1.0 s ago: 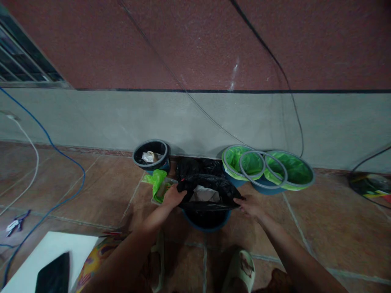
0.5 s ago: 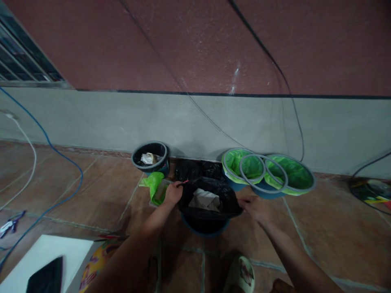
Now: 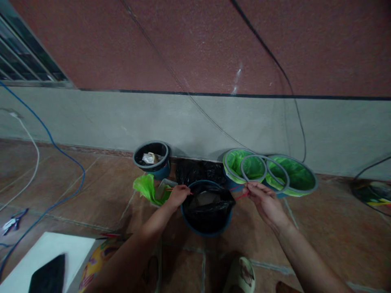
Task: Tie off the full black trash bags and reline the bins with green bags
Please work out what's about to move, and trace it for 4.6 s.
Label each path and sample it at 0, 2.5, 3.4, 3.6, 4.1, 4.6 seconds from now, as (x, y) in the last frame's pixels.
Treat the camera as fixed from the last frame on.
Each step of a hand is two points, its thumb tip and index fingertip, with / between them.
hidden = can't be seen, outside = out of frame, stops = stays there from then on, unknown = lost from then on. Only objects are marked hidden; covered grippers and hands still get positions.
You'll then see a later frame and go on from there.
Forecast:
black trash bag with red drawstring: (208, 208) (200, 208) (207, 209) stops
left hand: (189, 192)/(192, 195) (184, 170)/(183, 168) (216, 197)/(214, 183) (224, 200)/(223, 188) (214, 188)/(216, 185) (215, 179)/(222, 171)
right hand: (245, 185)/(245, 188) (208, 201)/(205, 203) (223, 177)/(220, 175) (219, 178)/(215, 177) (236, 171)/(234, 170) (211, 184)/(207, 187)

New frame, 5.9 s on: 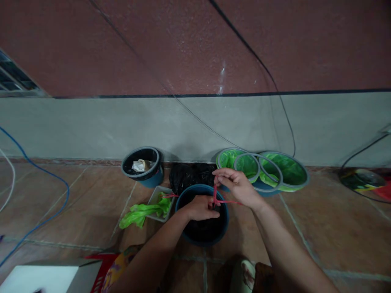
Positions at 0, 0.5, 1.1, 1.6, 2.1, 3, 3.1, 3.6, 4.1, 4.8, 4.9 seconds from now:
left hand: (217, 214)/(221, 211) (211, 187)/(210, 201) (205, 198)/(208, 203) (204, 191)/(209, 192) (205, 189)/(208, 192) (195, 193)/(196, 198) (197, 190)/(196, 197) (206, 200)/(209, 194) (206, 193)/(211, 197) (204, 196)/(204, 194) (203, 198)/(205, 197)
right hand: (216, 178)/(211, 176) (210, 190)/(208, 187) (219, 203)/(209, 200) (204, 195)/(206, 196) (209, 189)/(207, 191) (222, 189)/(219, 191) (219, 186)/(217, 190) (211, 195)/(212, 200) (214, 195)/(204, 186) (208, 196)/(207, 201) (211, 197)/(208, 201)

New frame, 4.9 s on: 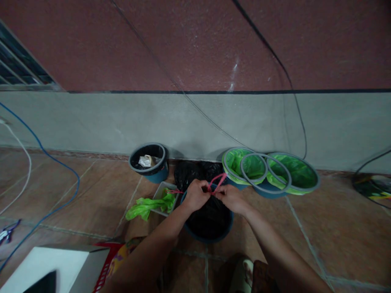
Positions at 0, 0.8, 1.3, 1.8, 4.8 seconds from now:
left hand: (209, 195)/(211, 194) (209, 189)/(212, 191) (210, 190)/(212, 194) (206, 195)/(208, 199) (120, 166)/(127, 167)
right hand: (217, 194)/(213, 198) (215, 190)/(210, 194) (218, 187)/(214, 192) (222, 189)/(222, 193) unknown

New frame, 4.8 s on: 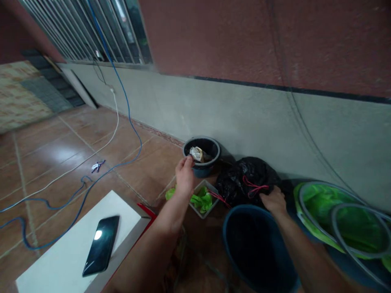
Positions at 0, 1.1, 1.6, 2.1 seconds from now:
green plastic bag: (199, 200) (198, 180) (254, 183) (286, 226)
left hand: (191, 156)/(194, 158) (177, 160)/(178, 160) (255, 222)/(254, 208) (279, 211)/(270, 213)

